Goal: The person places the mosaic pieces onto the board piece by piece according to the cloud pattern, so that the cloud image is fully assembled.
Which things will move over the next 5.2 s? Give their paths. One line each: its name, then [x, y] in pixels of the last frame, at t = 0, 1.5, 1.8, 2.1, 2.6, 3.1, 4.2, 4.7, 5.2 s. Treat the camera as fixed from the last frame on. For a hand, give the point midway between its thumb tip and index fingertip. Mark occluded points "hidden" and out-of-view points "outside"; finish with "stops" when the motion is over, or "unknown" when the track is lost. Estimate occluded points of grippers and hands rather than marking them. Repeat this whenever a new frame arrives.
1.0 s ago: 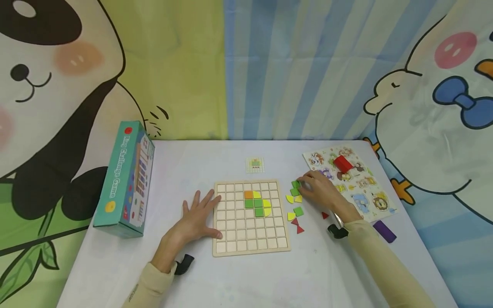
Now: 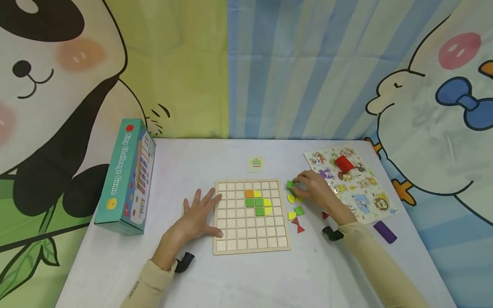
green square tile: [290, 185] [251, 211] stops
yellow quarter-circle tile: [298, 199] [298, 199] [298, 199] [298, 199] [298, 199] [298, 199] [299, 197] [288, 192] [264, 186]
right hand: [291, 187] [250, 213] [249, 213] [256, 208] [282, 198] [299, 201] [300, 200] [289, 194] [264, 189]

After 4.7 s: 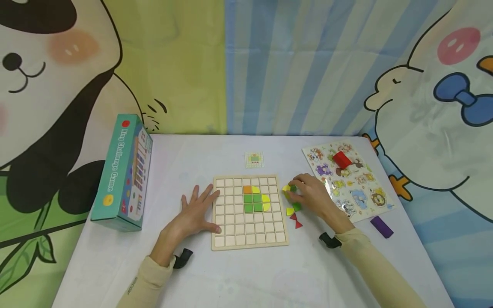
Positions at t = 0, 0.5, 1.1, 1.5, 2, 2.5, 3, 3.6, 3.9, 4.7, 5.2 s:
green square tile: [297, 206] [297, 206] [297, 206] [297, 206] [297, 206] [297, 206] [297, 206] [297, 206] [297, 206] [297, 203] [274, 197]
yellow quarter-circle tile: [287, 188] [263, 182] [241, 188] stops
right hand: [287, 191] [262, 186] [240, 190] [237, 191] [238, 192] [255, 187] [284, 188] [296, 204] [297, 209] [296, 207] [273, 200]

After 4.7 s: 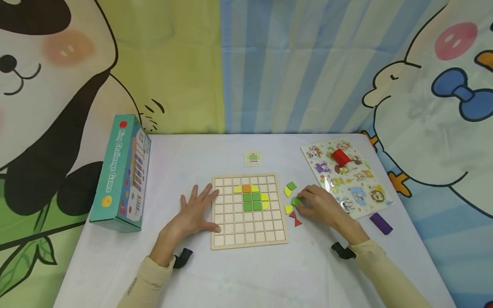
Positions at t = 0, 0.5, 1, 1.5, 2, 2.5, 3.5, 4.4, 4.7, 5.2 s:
green square tile: [291, 186] [291, 186] [291, 186] [291, 186] [291, 186] [293, 187] [296, 188] [282, 184] [263, 187] [240, 202]
green square tile: [296, 201] [273, 195] [243, 195] [237, 198] stops
right hand: [295, 205] [272, 199] [242, 197] [236, 199] [236, 200] [256, 190] [295, 190] [281, 187] [262, 190] [239, 205]

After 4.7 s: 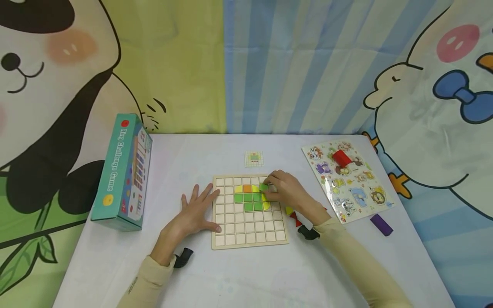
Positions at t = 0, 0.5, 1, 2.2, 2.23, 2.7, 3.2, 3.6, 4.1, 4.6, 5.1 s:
green square tile: [263, 187] [241, 202] [239, 207] stops
yellow quarter-circle tile: [288, 193] [288, 193] [288, 193] [288, 193] [288, 193] [288, 193] [290, 193] [288, 191] [265, 187] [241, 191] [230, 197]
right hand: [263, 190] [240, 205] [237, 209] [271, 193] [273, 193] [288, 194] [291, 195] [288, 193] [266, 189] [241, 193] [230, 199]

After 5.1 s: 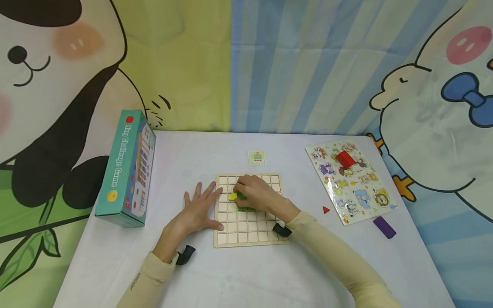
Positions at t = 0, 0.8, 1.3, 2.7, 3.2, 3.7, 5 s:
yellow quarter-circle tile: [292, 210] [292, 210] [292, 210] [293, 202] [291, 199] [266, 196] [233, 206]
right hand: [233, 198] [247, 193] [284, 199] [293, 205] [291, 202] [266, 200] [233, 208]

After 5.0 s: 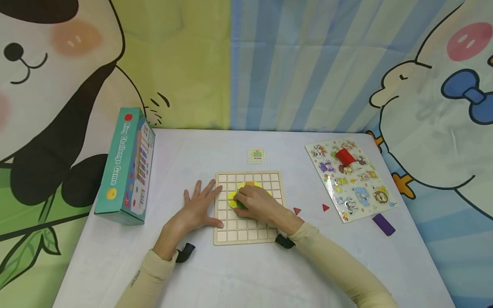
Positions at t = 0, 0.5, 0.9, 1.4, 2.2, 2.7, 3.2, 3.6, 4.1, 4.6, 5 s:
red triangle tile: hidden hidden hidden hidden [296, 210] [285, 205] [251, 208] [242, 213] stops
right hand: [233, 206] [233, 206] [255, 201] [289, 205] [294, 213] [284, 208] [250, 211] [240, 214] [241, 215] [269, 210] [285, 213]

